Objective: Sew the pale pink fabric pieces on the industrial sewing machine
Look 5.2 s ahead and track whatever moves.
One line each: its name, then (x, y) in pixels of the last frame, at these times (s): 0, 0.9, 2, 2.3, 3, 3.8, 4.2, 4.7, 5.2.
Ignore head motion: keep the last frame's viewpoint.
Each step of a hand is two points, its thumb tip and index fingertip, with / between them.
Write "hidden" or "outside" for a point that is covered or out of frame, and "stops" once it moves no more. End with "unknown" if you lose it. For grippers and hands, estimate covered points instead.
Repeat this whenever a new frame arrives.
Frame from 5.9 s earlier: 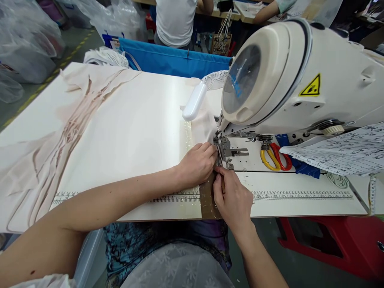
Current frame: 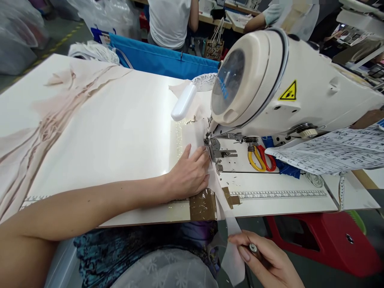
wooden-handled awl: (251, 246) (241, 215) (230, 228) (227, 230) (228, 231) (232, 214) (221, 170) (219, 166) (219, 166)
pale pink fabric piece: (216, 186) (214, 178) (212, 182) (212, 182) (209, 181) (209, 175) (206, 163) stops
left hand: (209, 174)/(209, 159) (204, 161)/(206, 153) (206, 164)/(208, 154) (207, 168)/(209, 159) (208, 168)/(208, 156) (207, 148)/(204, 150) (211, 146)/(205, 150) (210, 146)/(204, 150) (204, 148)/(207, 148)
right hand: (240, 247)/(230, 238) (229, 216)/(219, 206) (221, 225)/(212, 225) (217, 227)/(210, 228) (219, 228)/(209, 230) (226, 217)/(213, 202) (225, 178)/(218, 167) (223, 174)/(216, 165) (222, 172)/(216, 164)

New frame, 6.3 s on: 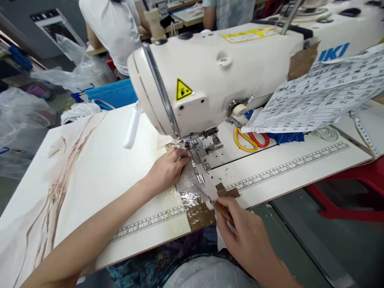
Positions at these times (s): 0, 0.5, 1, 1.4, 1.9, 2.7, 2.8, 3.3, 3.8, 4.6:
wooden-handled awl: (218, 206) (243, 246) (245, 239) (232, 226) (232, 215) (218, 192) (216, 190) (208, 180) (200, 183) (205, 173)
pale pink fabric piece: (195, 180) (204, 190) (207, 189) (203, 187) (205, 188) (198, 185) (198, 185) (195, 196) (186, 195) (191, 183)
left hand: (186, 162)/(192, 161) (190, 172)/(194, 162) (189, 173)/(193, 160) (184, 168)/(191, 156) (185, 164)/(191, 155) (181, 163)/(190, 160) (181, 163)/(190, 160) (184, 166)/(190, 161) (183, 165)/(187, 154) (183, 152)/(184, 157)
right hand: (220, 209)/(212, 206) (239, 248)/(227, 240) (234, 243)/(226, 235) (231, 233)/(223, 223) (223, 216)/(215, 207) (212, 197)/(205, 190) (212, 194)/(205, 189) (204, 183)/(198, 180) (196, 187)/(188, 181) (207, 176)/(205, 170)

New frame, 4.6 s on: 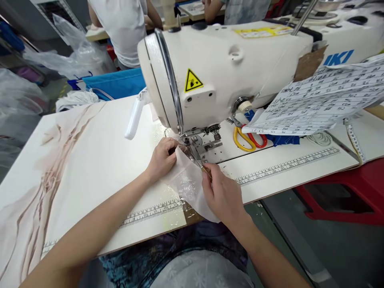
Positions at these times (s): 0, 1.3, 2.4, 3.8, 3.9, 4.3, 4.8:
wooden-handled awl: (204, 169) (200, 165) (219, 212) (212, 201) (211, 201) (208, 195) (203, 185)
pale pink fabric piece: (189, 178) (189, 177) (196, 193) (196, 190) (196, 190) (194, 185) (189, 179)
left hand: (183, 147)/(183, 152) (179, 149)/(181, 152) (190, 168)/(195, 158) (192, 176)/(193, 159) (193, 177)/(193, 159) (193, 177)/(193, 158) (186, 166)/(188, 152)
right hand: (206, 172)/(203, 166) (203, 168)/(199, 163) (220, 218)/(211, 206) (214, 206)/(207, 197) (214, 206)/(207, 197) (210, 200)/(204, 191) (203, 191)/(198, 184)

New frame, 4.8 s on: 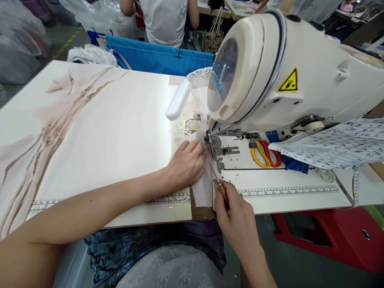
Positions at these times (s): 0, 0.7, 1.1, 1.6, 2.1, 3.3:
wooden-handled awl: (220, 186) (221, 199) (239, 203) (242, 203) (242, 202) (211, 169)
pale pink fabric piece: (204, 176) (207, 166) (199, 142) (197, 139) (196, 138) (193, 128)
left hand: (202, 163)/(207, 149) (207, 169)/(210, 157) (211, 174)/(210, 158) (209, 175)/(210, 158) (209, 175)/(211, 158) (203, 161)/(207, 151)
right hand: (220, 192)/(213, 184) (219, 203)/(212, 194) (234, 204)/(229, 195) (236, 205)/(232, 196) (236, 204)/(231, 196) (211, 176)/(207, 166)

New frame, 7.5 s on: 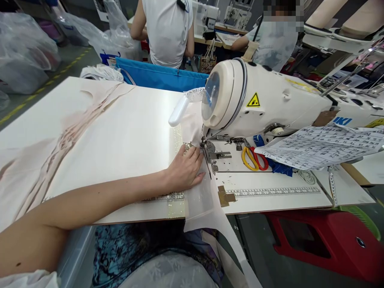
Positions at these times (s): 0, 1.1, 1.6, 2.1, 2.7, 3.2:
pale pink fabric piece: (205, 200) (206, 194) (212, 191) (214, 186) stops
left hand: (205, 172)/(202, 153) (205, 173)/(204, 160) (205, 173)/(204, 160) (206, 173)/(204, 161) (200, 159)/(200, 158) (199, 160)/(199, 159)

